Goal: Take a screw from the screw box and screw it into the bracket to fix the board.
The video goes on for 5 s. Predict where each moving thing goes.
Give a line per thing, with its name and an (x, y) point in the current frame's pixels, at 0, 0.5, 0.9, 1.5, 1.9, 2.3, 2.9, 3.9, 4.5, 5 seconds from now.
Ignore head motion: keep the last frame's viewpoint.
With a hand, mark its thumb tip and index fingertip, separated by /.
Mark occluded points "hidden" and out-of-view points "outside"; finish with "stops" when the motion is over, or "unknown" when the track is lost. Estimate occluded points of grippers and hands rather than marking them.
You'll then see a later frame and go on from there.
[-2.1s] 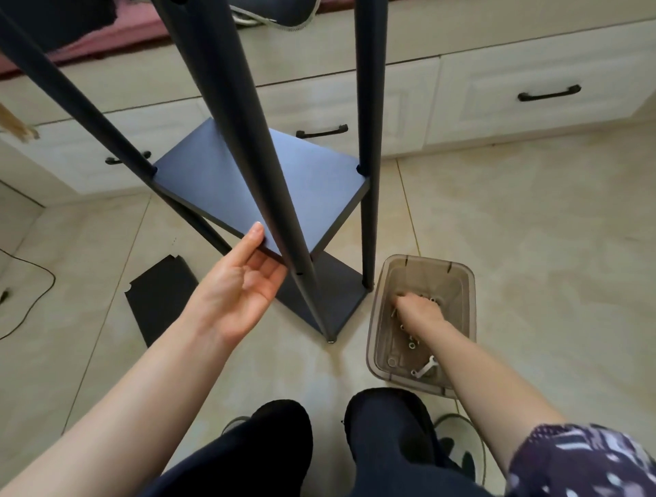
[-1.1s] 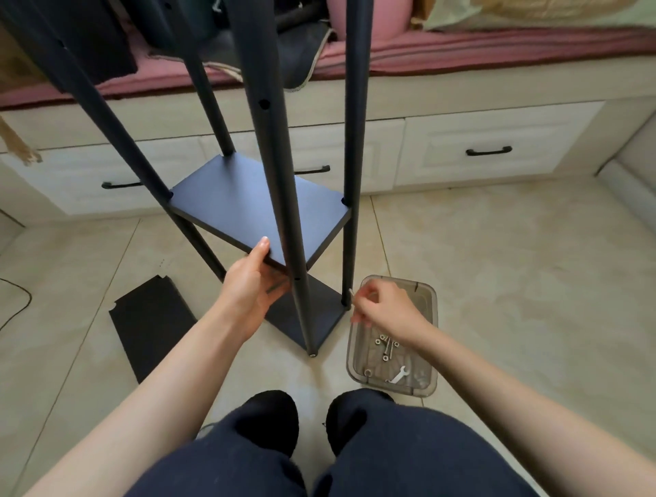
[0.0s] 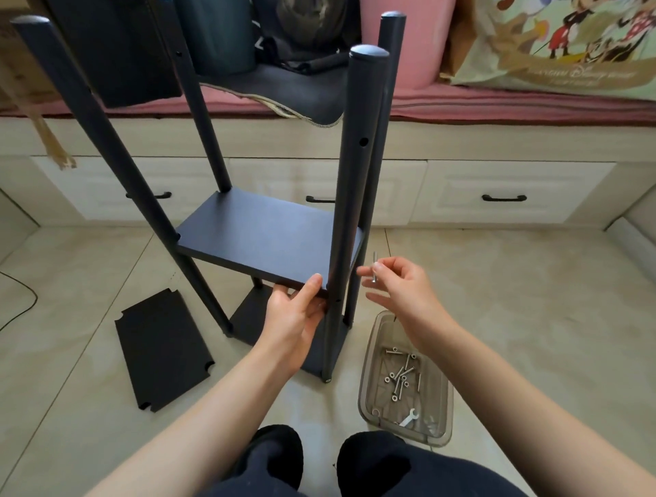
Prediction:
silver screw: (374, 268) (341, 314) (341, 312) (341, 311) (342, 309) (340, 307) stops
right hand: (374, 261)/(369, 265) (338, 315)/(335, 325) (337, 309)/(331, 317) (335, 324)/(329, 314) (345, 314)/(335, 310) (344, 311)/(335, 313) (345, 311)/(337, 312) (343, 307)/(336, 314) (338, 305)/(339, 309) (341, 300)/(342, 306)

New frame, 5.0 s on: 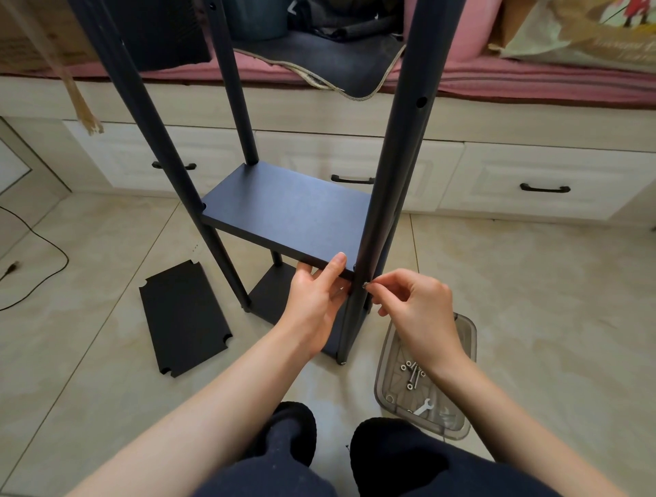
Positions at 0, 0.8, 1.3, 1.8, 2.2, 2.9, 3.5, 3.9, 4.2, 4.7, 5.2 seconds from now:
black metal shelf rack: (291, 213) (290, 212) (293, 215) (294, 213) (294, 213) (299, 215) (305, 215) (310, 216) (316, 217) (319, 217) (313, 215)
left hand: (343, 257)/(336, 253) (346, 258)/(336, 251) (316, 264)/(287, 244) (369, 284)/(376, 238) (371, 281)/(379, 228) (377, 278)/(381, 230) stops
right hand: (369, 283)/(370, 290) (364, 283)/(371, 276) (367, 286)/(364, 234) (376, 271)/(377, 224) (373, 231)/(363, 228) (376, 231)/(367, 227) (419, 312)/(411, 312) (411, 365)/(409, 364) (408, 369)/(405, 360) (411, 361)/(410, 354) (403, 344)/(401, 338)

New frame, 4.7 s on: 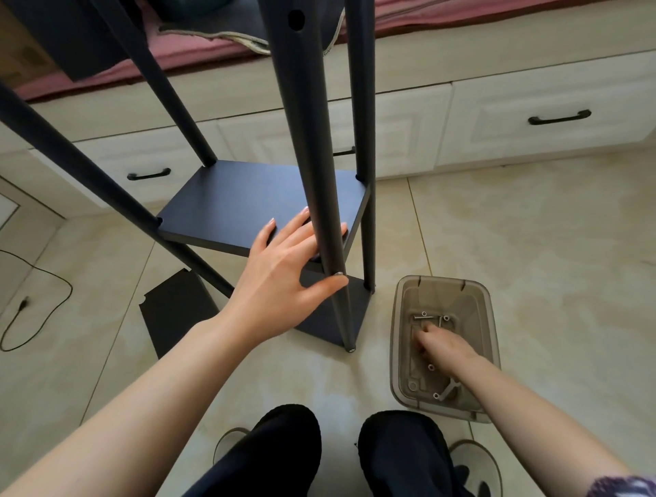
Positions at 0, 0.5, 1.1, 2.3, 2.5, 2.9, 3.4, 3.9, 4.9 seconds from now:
black metal shelf rack: (264, 210) (258, 209) (251, 209) (219, 209) (181, 216) (51, 280) outside (3, 431) outside
silver screw: (340, 274) (340, 274) (340, 274) (320, 255) (280, 255) (123, 279) outside outside outside
left hand: (344, 271)/(347, 218) (344, 270)/(346, 217) (346, 271)/(347, 216) (322, 254)/(323, 210) (287, 252)/(276, 195) (131, 285)/(98, 230) outside outside outside
right hand: (422, 340)/(421, 332) (408, 325)/(405, 319) (372, 216)/(358, 231) (309, 182)/(291, 201) (267, 176)/(267, 190) (108, 193)/(120, 212) outside/(18, 310) outside/(10, 394) outside/(11, 356)

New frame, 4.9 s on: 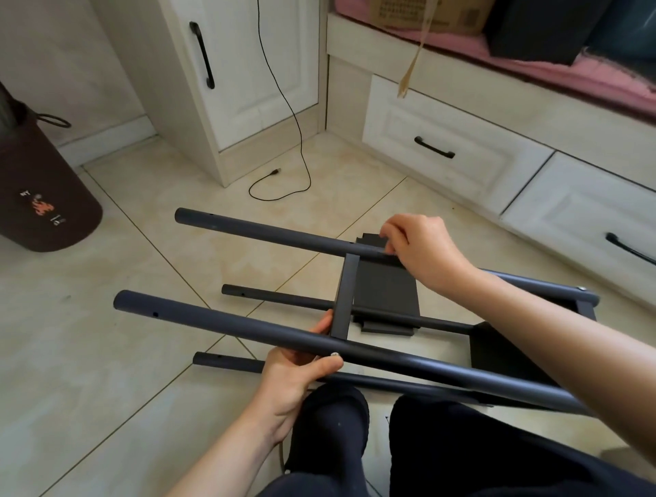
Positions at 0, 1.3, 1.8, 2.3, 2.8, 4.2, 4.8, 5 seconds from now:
black metal shelf rack: (345, 313) (345, 317) (353, 306) stops
silver screw: (335, 356) (339, 348) (351, 332) (343, 326) (342, 329) (349, 338) stops
left hand: (346, 372)/(339, 321) (350, 361)/(343, 320) (360, 334)/(321, 328) (350, 331)/(316, 268) (353, 333)/(362, 280) (358, 344)/(370, 261) (359, 347)/(375, 279) (359, 347)/(374, 283)
right hand: (393, 226)/(386, 245) (376, 236)/(391, 248) (390, 232)/(397, 247) (384, 231)/(392, 252) (374, 219)/(387, 240) (378, 223)/(387, 239) (374, 301)/(362, 311) (364, 309)/(356, 314)

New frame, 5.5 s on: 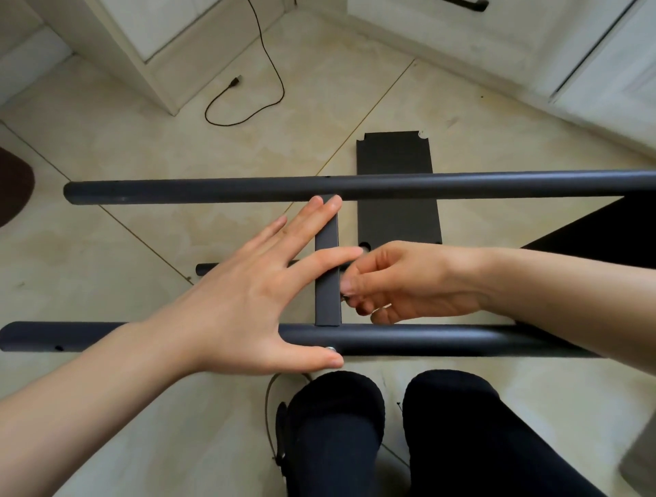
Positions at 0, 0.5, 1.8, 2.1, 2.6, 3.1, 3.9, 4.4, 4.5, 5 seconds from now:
right hand: (339, 291)/(345, 301) (333, 312)/(329, 317) (332, 315)/(333, 325) (324, 314)/(331, 330) (329, 314)/(332, 328) (335, 316)/(336, 329) (331, 314)/(337, 328) (326, 316)/(345, 331) (327, 310)/(343, 328) (335, 314)/(335, 327)

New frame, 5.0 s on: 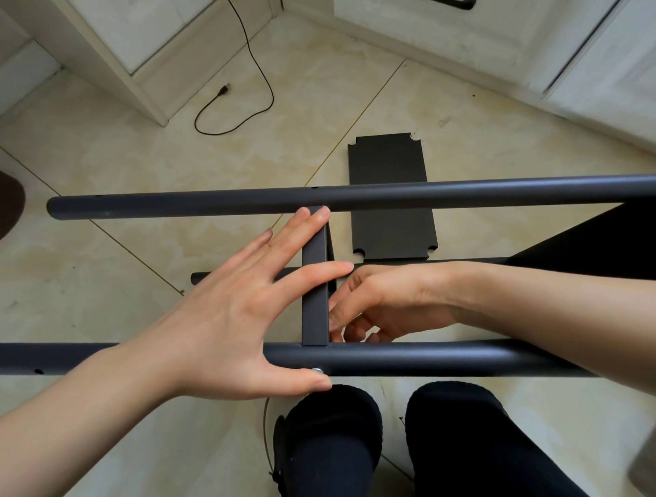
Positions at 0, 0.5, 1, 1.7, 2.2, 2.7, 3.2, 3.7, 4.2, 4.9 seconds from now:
black metal shelf rack: (315, 295) (316, 296) (315, 296) (317, 294) (317, 294) (321, 305) (322, 295) (324, 289) (347, 242) outside
silver screw: (318, 371) (318, 370) (317, 371) (318, 369) (319, 367) (319, 363) (318, 365) (324, 338) (347, 287) outside
left hand: (334, 380)/(353, 263) (334, 379)/(351, 264) (333, 381)/(349, 263) (334, 378)/(339, 231) (335, 377)/(336, 228) (336, 371)/(317, 235) (234, 365)/(240, 371) (257, 322)/(264, 319) (261, 243)/(262, 235) unknown
right hand: (325, 331)/(325, 344) (323, 332)/(332, 345) (323, 332)/(333, 344) (321, 329)/(311, 342) (323, 320)/(325, 331) (402, 282)/(394, 305) (414, 199)/(393, 194) (405, 183)/(384, 169) (488, 124)/(464, 107) outside

